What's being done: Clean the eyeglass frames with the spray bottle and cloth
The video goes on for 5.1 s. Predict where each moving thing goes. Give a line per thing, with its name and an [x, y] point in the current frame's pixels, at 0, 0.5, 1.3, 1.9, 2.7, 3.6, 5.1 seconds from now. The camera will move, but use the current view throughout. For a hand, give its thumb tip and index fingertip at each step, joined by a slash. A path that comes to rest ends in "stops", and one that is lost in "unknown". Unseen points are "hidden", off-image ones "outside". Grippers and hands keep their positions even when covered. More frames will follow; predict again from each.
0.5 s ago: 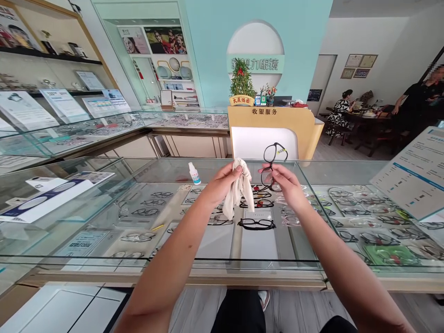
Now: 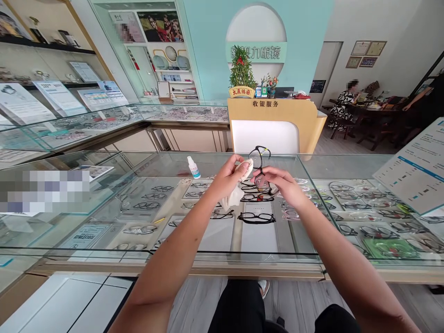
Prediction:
cream cleaning cloth: [236, 187] [239, 185] [249, 173] [261, 168] [262, 166] [258, 167] [262, 163]
left hand: [253, 163]/[244, 167] [256, 168]/[244, 168] [257, 167]/[245, 175] [254, 168]/[253, 164] [259, 168]/[251, 181] [260, 173]/[254, 178] [261, 174]/[252, 177]
right hand: [264, 176]/[254, 177] [261, 182]/[256, 188] [260, 183]/[252, 187] [256, 184]/[249, 188] [262, 182]/[254, 189] [257, 179]/[255, 194] [260, 176]/[255, 187]

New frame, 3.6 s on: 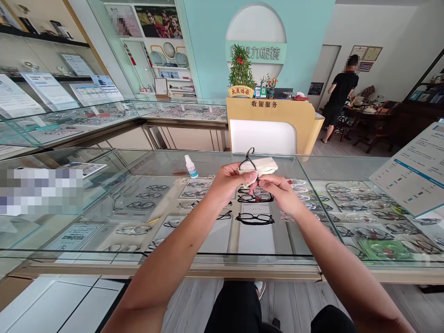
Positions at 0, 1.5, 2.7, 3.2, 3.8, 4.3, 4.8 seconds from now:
left hand: [259, 174]/[253, 178] [261, 175]/[251, 177] [256, 171]/[244, 180] [251, 165]/[234, 179] [250, 162]/[246, 176] [260, 175]/[251, 177] [256, 166]/[248, 178]

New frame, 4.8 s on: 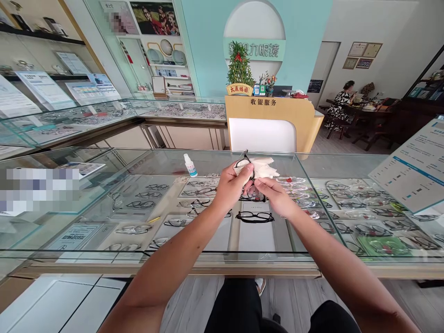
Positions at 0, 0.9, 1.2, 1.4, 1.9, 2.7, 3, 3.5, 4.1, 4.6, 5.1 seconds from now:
cream cleaning cloth: [258, 169] [258, 166] [257, 171] [258, 163] [263, 184] [262, 190] [261, 190] [264, 186] [262, 187] [267, 184] [261, 189]
round black eyeglasses with yellow tag: [252, 174] [253, 173] [252, 176] [258, 172] [267, 164] [261, 171] [260, 170] [265, 166] [263, 168] [268, 165] [265, 169]
left hand: [255, 164]/[247, 176] [261, 174]/[251, 176] [248, 159]/[246, 177] [244, 157]/[250, 170] [262, 172]/[267, 179] [269, 182]/[269, 179] [272, 188]/[269, 177] [274, 190]/[269, 186] [268, 175]/[263, 182] [270, 181]/[271, 179] [263, 171]/[264, 178]
right hand: [253, 180]/[247, 195] [256, 177]/[250, 192] [253, 180]/[247, 195] [259, 174]/[251, 186] [272, 166]/[258, 170] [263, 174]/[252, 180] [263, 173]/[252, 179] [268, 168]/[256, 172] [264, 170]/[250, 172] [271, 166]/[260, 166] [264, 172]/[252, 171]

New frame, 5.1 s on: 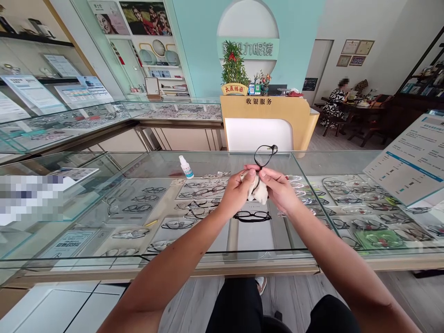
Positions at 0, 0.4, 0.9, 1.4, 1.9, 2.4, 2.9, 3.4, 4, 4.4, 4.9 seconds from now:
cream cleaning cloth: [257, 189] [249, 172] [228, 170] [236, 177] [235, 176] [221, 164] [200, 126] [204, 127] [206, 127] [205, 125] [205, 123]
round black eyeglasses with yellow tag: [260, 168] [280, 154] [270, 165] [265, 177] [265, 175] [255, 154] [250, 105] [252, 111] [252, 110] [246, 106] [244, 104]
left hand: [258, 170]/[260, 177] [240, 157]/[242, 158] [251, 170]/[241, 160] [260, 184]/[253, 155] [260, 181]/[246, 155] [251, 162]/[224, 138] [245, 124]/[197, 85] [246, 128]/[200, 91] [247, 125]/[204, 89] [242, 120]/[203, 90] [237, 115]/[203, 91]
right hand: [259, 172]/[247, 171] [283, 155]/[273, 154] [273, 165]/[265, 176] [267, 178]/[264, 191] [282, 159]/[274, 159] [301, 141]/[298, 163] [319, 82]/[275, 95] [263, 132]/[274, 97] [267, 129]/[275, 103] [269, 129]/[280, 96] [289, 102]/[280, 100]

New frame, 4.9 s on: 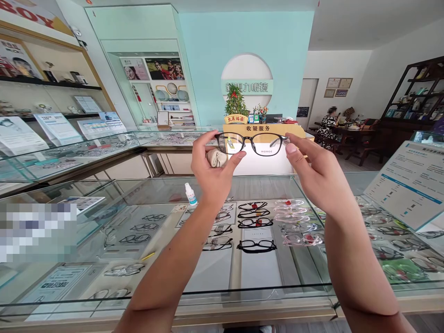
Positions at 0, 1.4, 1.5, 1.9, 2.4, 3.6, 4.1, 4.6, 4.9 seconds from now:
cream cleaning cloth: [216, 158] [221, 159] [221, 159] [223, 158] [227, 160] [237, 164] [233, 163] [237, 172] [243, 177]
round black eyeglasses with yellow tag: [249, 142] [251, 146] [250, 146] [250, 146] [254, 148] [267, 163] [266, 152] [255, 151] [259, 168]
left hand: [244, 151]/[216, 133] [247, 154]/[220, 136] [246, 153]/[221, 136] [247, 153]/[228, 136] [250, 154]/[233, 135] [266, 172]/[247, 143] [256, 154]/[247, 154] [257, 153]/[253, 157] [263, 172]/[259, 174]
right hand: [286, 144]/[279, 137] [278, 141]/[274, 143] [277, 141]/[273, 145] [278, 141]/[272, 147] [283, 140]/[269, 142] [270, 161]/[269, 164] [269, 154]/[268, 157] [257, 162]/[249, 160] [261, 181]/[252, 174]

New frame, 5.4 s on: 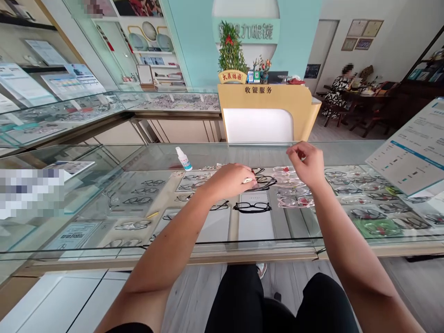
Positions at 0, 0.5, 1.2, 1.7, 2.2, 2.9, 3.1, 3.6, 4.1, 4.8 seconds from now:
cream cleaning cloth: [247, 180] [250, 193] [249, 184] [244, 171] [240, 183] [241, 182] [241, 182] [242, 181] [237, 163] [244, 166]
round black eyeglasses with yellow tag: [259, 183] [258, 197] stops
black eyeglasses with red tag: [249, 187] [249, 187] [256, 186] [258, 172] [259, 164] [258, 159] [258, 159] [260, 161] [255, 156] [262, 160]
left hand: [254, 182]/[251, 190] [251, 195]/[248, 204] [250, 187]/[250, 189] [257, 173]/[254, 176] [264, 166]/[258, 167] [263, 160]/[257, 164] [263, 161]/[257, 163] [265, 163]/[258, 165] [255, 160]/[249, 160] [266, 166]/[259, 167]
right hand: [289, 149]/[288, 158] [281, 156]/[279, 163] [278, 155]/[282, 167] [282, 152]/[280, 165] [269, 162]/[268, 169] [262, 167]/[265, 168] [259, 168]/[262, 168] [263, 169]/[267, 170] [285, 150]/[285, 154] [265, 162]/[270, 151]

